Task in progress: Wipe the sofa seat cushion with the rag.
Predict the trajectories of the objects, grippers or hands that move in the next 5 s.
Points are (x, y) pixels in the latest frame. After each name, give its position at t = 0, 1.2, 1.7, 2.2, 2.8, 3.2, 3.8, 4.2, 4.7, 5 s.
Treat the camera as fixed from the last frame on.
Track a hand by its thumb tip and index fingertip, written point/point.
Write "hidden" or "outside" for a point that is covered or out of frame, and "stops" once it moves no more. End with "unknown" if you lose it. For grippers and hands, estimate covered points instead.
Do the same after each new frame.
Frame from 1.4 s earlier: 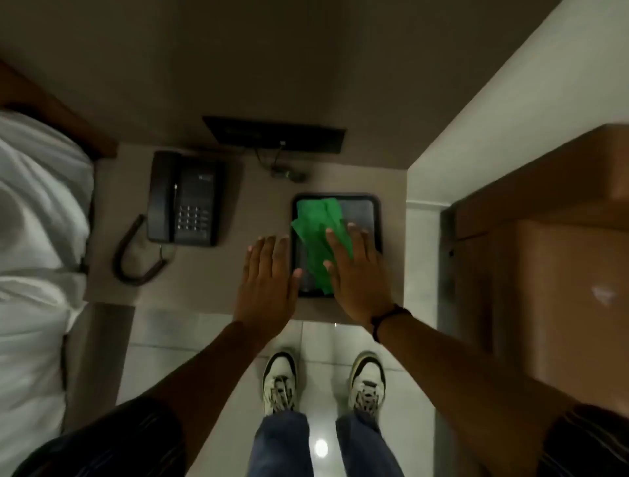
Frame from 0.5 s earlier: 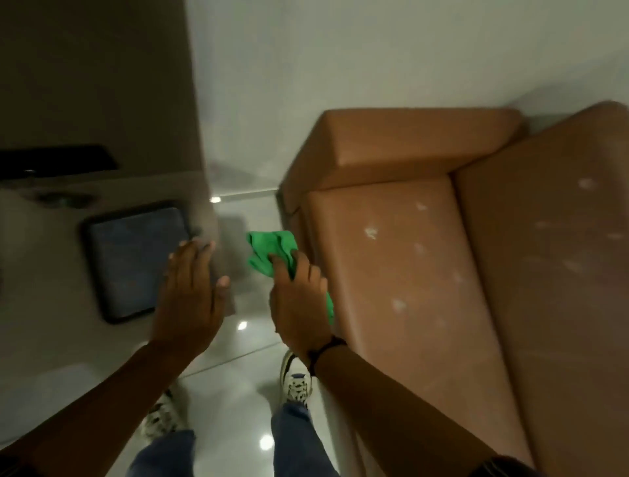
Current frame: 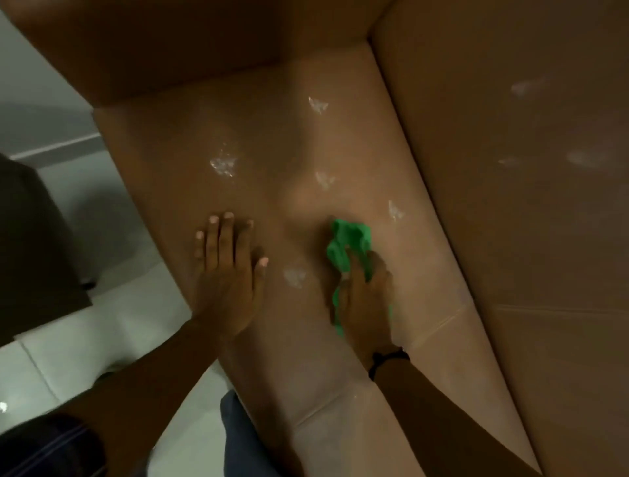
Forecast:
green rag: (356, 269) (316, 279) (394, 240) (361, 199) (264, 137) (269, 147) (224, 158) (228, 167) (247, 180) (331, 213)
left hand: (259, 256)/(239, 222) (262, 251)/(242, 217) (262, 250)/(239, 216) (249, 230)/(211, 201) (233, 213)/(180, 185) (232, 215)/(180, 188) (235, 221)/(184, 189) (227, 220)/(185, 190) (222, 232)/(183, 193) (226, 226)/(184, 188)
right hand: (348, 276)/(354, 250) (296, 298)/(295, 264) (383, 248)/(391, 218) (343, 203)/(352, 174) (242, 141)/(251, 110) (244, 155)/(250, 121) (202, 178)/(194, 141) (204, 186)/(194, 154) (238, 212)/(229, 177) (304, 214)/(316, 184)

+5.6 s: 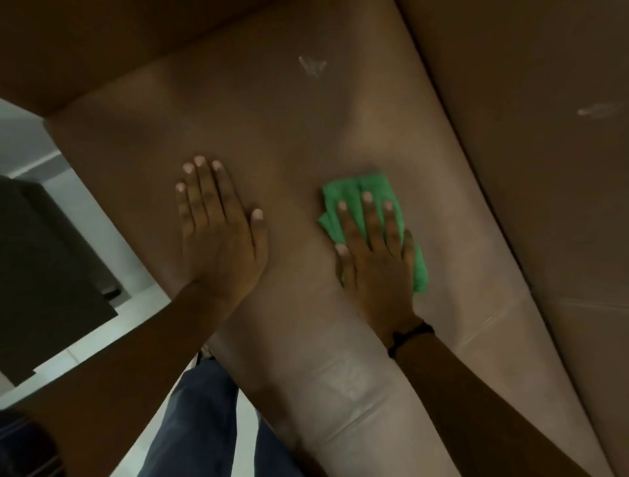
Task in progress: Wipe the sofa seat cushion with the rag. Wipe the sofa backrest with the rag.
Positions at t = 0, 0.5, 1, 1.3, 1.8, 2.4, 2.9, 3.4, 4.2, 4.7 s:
green rag: (371, 229) (408, 186) (355, 99) (335, 101) (365, 109) (583, 132) (617, 129) outside outside outside
left hand: (252, 207)/(207, 165) (276, 136)/(242, 83) (276, 133)/(241, 80) (276, 134)/(242, 80) (277, 134)/(243, 79) (378, 166)/(348, 119) (399, 173)/(379, 121) (398, 174)/(378, 123) (399, 172)/(381, 121) (395, 170)/(376, 123)
right hand: (342, 243)/(350, 205) (379, 187)/(399, 152) (325, 106)/(333, 63) (312, 123)/(313, 80) (337, 121)/(337, 78) (548, 160)/(512, 133) (579, 164)/(531, 127) (597, 143)/(549, 101) outside outside

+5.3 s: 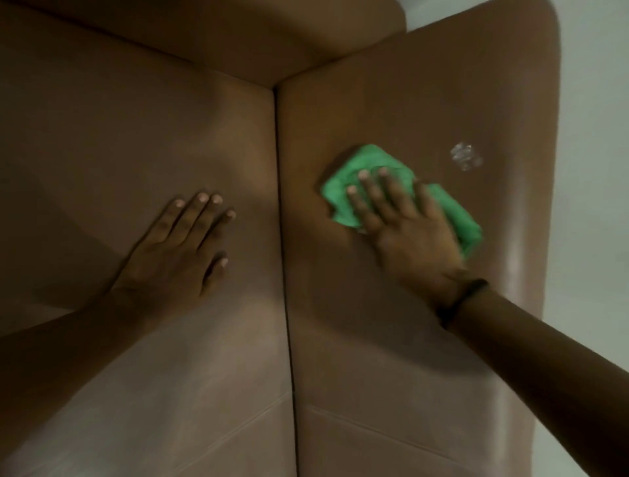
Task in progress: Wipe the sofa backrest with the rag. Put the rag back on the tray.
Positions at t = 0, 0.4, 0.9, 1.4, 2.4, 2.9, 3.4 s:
green rag: (396, 200) (460, 130) (401, 158) (290, 194) (239, 218) outside hidden
left hand: (222, 252)/(222, 205) (222, 251)/(222, 204) (222, 253)/(223, 205) (219, 253)/(218, 203) (152, 196)/(152, 135) unknown
right hand: (363, 233)/(353, 191) (413, 162)/(417, 112) (369, 186)/(361, 142) (268, 198)/(268, 170) (194, 222)/(216, 193) unknown

